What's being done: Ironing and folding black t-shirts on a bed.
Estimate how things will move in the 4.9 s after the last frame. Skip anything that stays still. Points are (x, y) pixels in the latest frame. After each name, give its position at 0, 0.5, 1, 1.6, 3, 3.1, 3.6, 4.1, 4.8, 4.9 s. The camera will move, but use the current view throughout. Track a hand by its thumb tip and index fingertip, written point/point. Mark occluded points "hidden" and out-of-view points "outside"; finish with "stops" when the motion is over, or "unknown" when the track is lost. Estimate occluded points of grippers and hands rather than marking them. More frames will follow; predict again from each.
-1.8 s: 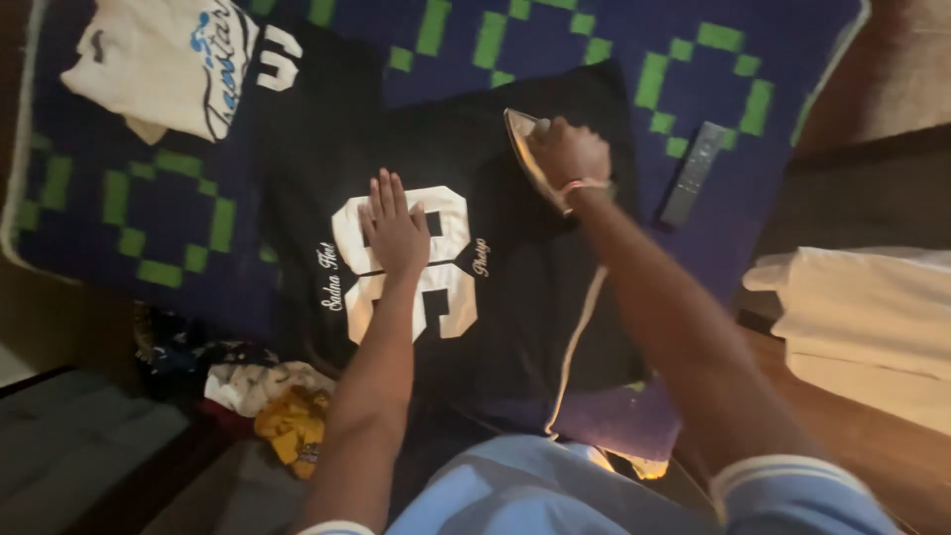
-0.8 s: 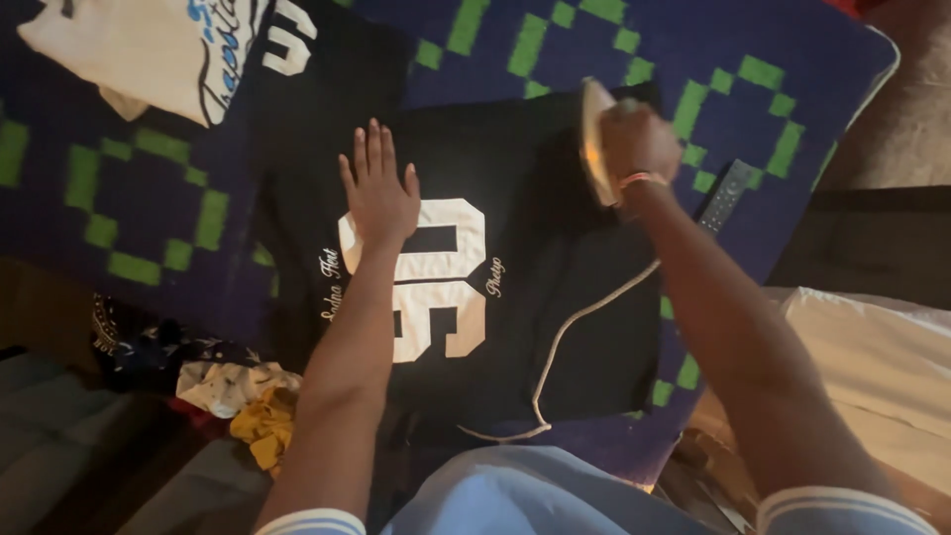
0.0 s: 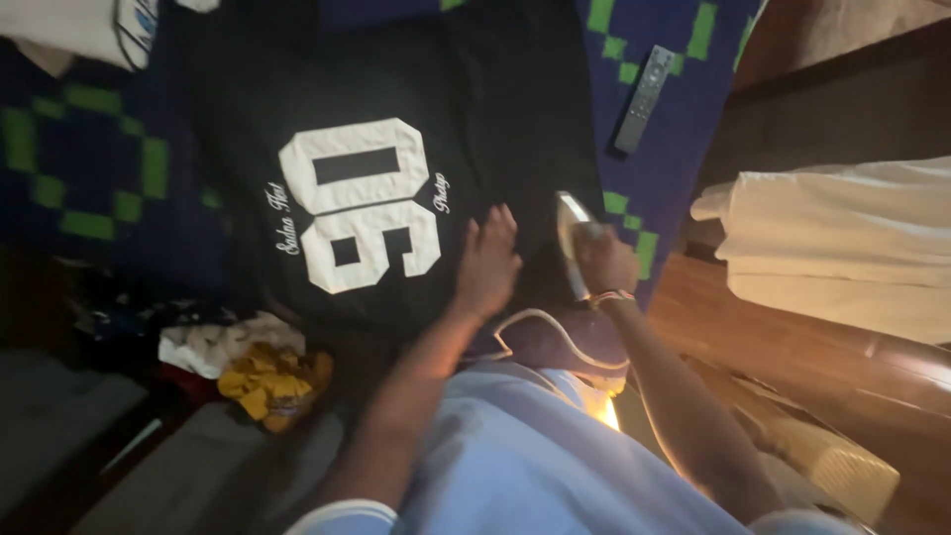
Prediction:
corded clothes iron: (582, 248) (586, 308) (501, 334) (511, 291) (572, 120) (559, 84) outside outside (566, 218) (597, 238)
left hand: (521, 261)/(511, 217) (494, 337)/(487, 300) (383, 316)/(357, 297) (345, 305)/(318, 305) (440, 136)/(411, 103) (423, 124)/(389, 91) (427, 121)/(395, 91) (415, 125)/(386, 91) stops
right hand: (577, 231)/(596, 240) (571, 284)/(586, 290) (471, 318)/(487, 310) (498, 276)/(515, 275) (550, 111)/(567, 122) (546, 65)/(564, 80) outside outside/(466, 3) (545, 225)/(558, 229) (583, 230)/(593, 244)

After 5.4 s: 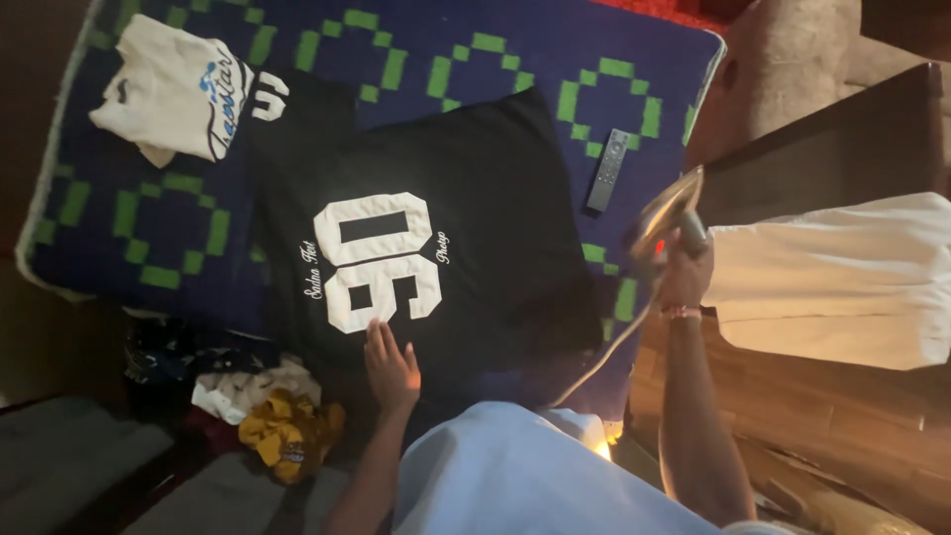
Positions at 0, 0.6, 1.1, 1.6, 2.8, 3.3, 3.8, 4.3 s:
corded clothes iron: (672, 220) (707, 251) stops
black t-shirt with white number 90: (419, 253) (419, 253) (471, 244) (476, 247) (480, 218) (453, 224) (475, 222) (475, 222)
left hand: (411, 343)/(381, 320) (400, 334)/(344, 325) (362, 334)/(332, 328) (391, 389)/(367, 384) (328, 262)/(333, 247) (343, 300)/(345, 304) (348, 338)/(358, 336) (495, 297)/(492, 275)
right hand: (672, 230)/(676, 229) (674, 277)/(698, 267) (608, 305)/(632, 306) (606, 328)/(618, 340) (630, 277)/(620, 277) (587, 278)/(576, 279) (615, 317)/(604, 321) (611, 245)/(622, 226)

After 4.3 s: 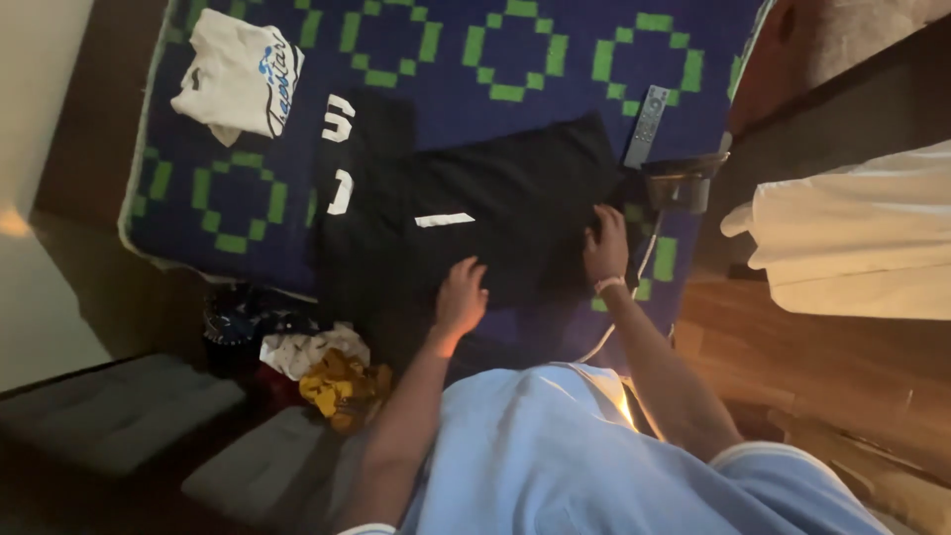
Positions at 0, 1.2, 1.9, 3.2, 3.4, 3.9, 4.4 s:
corded clothes iron: (681, 183) (524, 205) (562, 198) (517, 242) (579, 208) (596, 218) (464, 241)
black t-shirt with white number 90: (464, 229) (464, 229) (464, 229) (464, 229) (464, 229) (443, 214) (396, 176)
left hand: (481, 287)/(477, 266) (452, 248)/(424, 227) (447, 248)/(418, 227) (455, 257)/(424, 235) (446, 251)/(419, 225) (359, 247)/(326, 246) (341, 275)/(334, 278)
right hand: (588, 228)/(597, 208) (526, 201)/(544, 214) (558, 197)/(574, 200) (505, 242)/(519, 243) (578, 195)/(595, 210) (600, 214)/(617, 218) (471, 250)/(483, 244)

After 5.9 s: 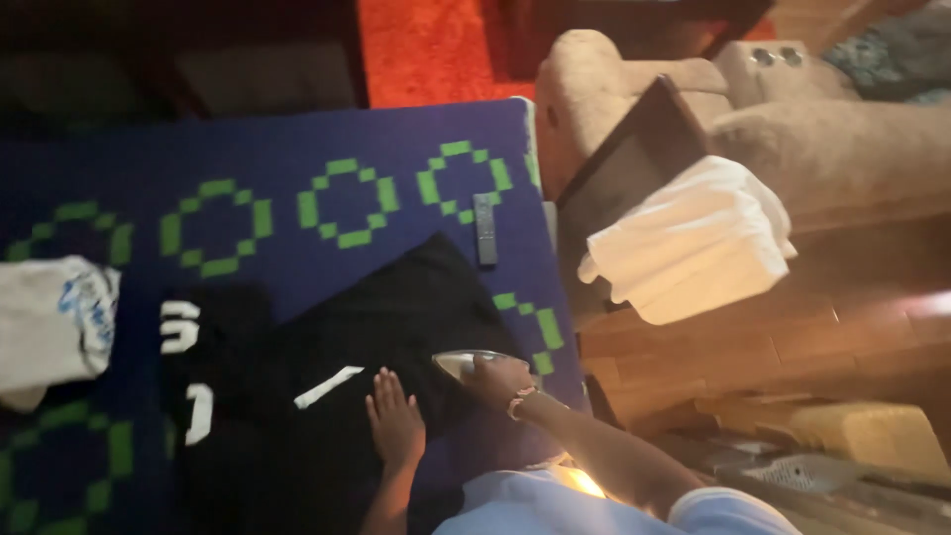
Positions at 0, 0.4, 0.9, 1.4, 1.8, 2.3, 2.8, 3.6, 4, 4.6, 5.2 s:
corded clothes iron: (475, 370) (491, 327) (469, 385) (406, 444) (407, 467) (494, 377) (557, 343) (595, 299) (643, 317) stops
black t-shirt with white number 90: (349, 389) (349, 389) (349, 389) (349, 389) (424, 401) (384, 410) (384, 410) (384, 410) (384, 410) (397, 407) (364, 433)
left hand: (414, 395)/(390, 370) (423, 388)/(390, 368) (394, 416)/(367, 397) (340, 499)/(304, 495) (325, 504)/(318, 513) (379, 445)/(349, 429) (440, 418)/(408, 397) (485, 414)/(454, 387) (328, 429)/(301, 409) (216, 436)/(211, 430) (299, 516)/(301, 494)
right hand: (465, 369)/(478, 364) (482, 320)/(496, 317) (457, 396)/(475, 392) (386, 476)/(395, 462) (379, 500)/(394, 477) (471, 372)/(494, 368) (542, 331)/(566, 329) (587, 309)/(592, 292) (596, 365)/(609, 357) (302, 406)/(313, 385) (389, 344)/(378, 319)

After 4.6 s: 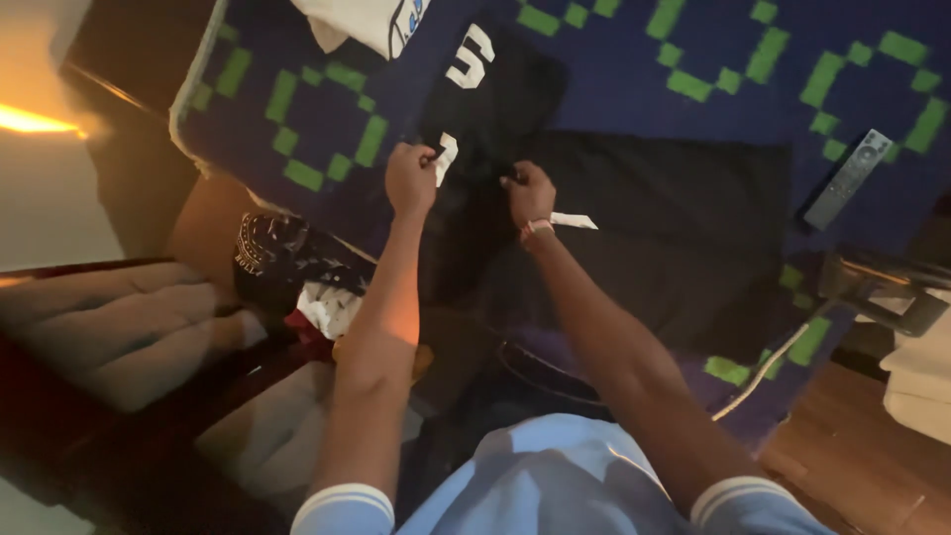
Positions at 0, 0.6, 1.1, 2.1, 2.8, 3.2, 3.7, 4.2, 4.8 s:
black t-shirt with white number 90: (591, 235) (571, 235) (576, 253) (551, 289) (555, 318) (582, 249) (604, 210) (590, 212) (608, 231)
left hand: (430, 166)/(428, 158) (475, 266)/(487, 251) (525, 210)/(488, 191) (379, 299)/(372, 276) (435, 261)/(420, 223) (410, 191)/(405, 177) (447, 272)/(438, 266) (442, 311)/(435, 307) (434, 251)/(439, 227)
right hand: (500, 185)/(514, 174) (613, 174)/(623, 141) (607, 275)/(590, 256) (682, 367)/(676, 341) (684, 307)/(694, 277) (705, 240)/(707, 223) (512, 298)/(518, 290) (540, 318)/(532, 320) (592, 210)/(590, 233)

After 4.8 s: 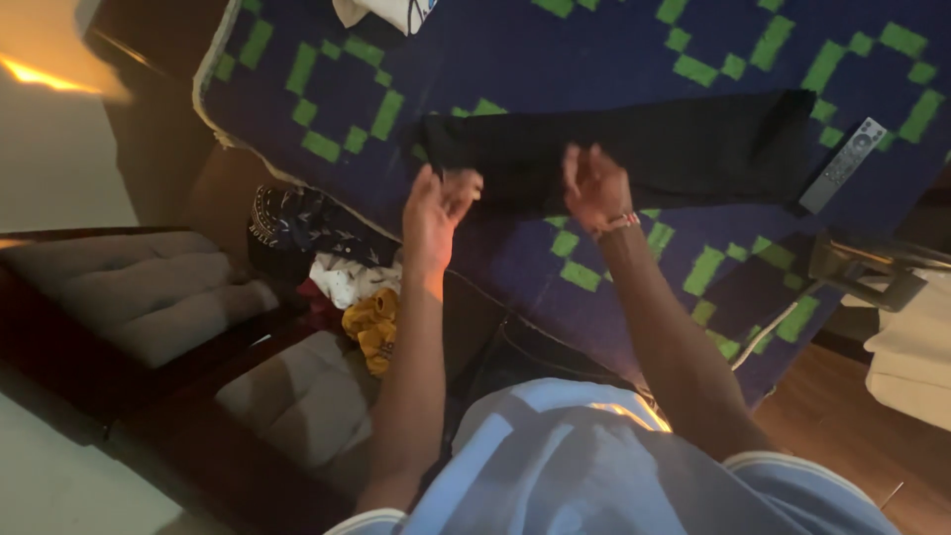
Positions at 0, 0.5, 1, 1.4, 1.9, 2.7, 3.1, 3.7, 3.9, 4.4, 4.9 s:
corded clothes iron: (875, 270) (875, 270) (875, 270) (875, 270) (872, 226) (539, 150) (549, 144) (557, 138) (607, 126) (732, 114) (670, 127)
black t-shirt with white number 90: (609, 158) (605, 163) (616, 140) (588, 123) stops
left hand: (442, 182)/(446, 162) (461, 163)/(445, 151) (450, 166)/(448, 176) (554, 197)/(528, 156) (538, 210)/(527, 176) (460, 170)/(439, 147) (456, 180)/(433, 158) (490, 152)/(465, 125) (491, 158)/(467, 131) (489, 162)/(465, 136) (482, 164)/(463, 132)
right hand: (594, 146)/(592, 168) (533, 195)/(544, 168) (562, 148)/(569, 152) (715, 275)/(721, 272) (857, 229)/(891, 216) (516, 149)/(529, 134) (521, 134)/(543, 133) (541, 127)/(566, 119) (595, 99)/(618, 100) (737, 76)/(767, 83) (684, 94)/(694, 105)

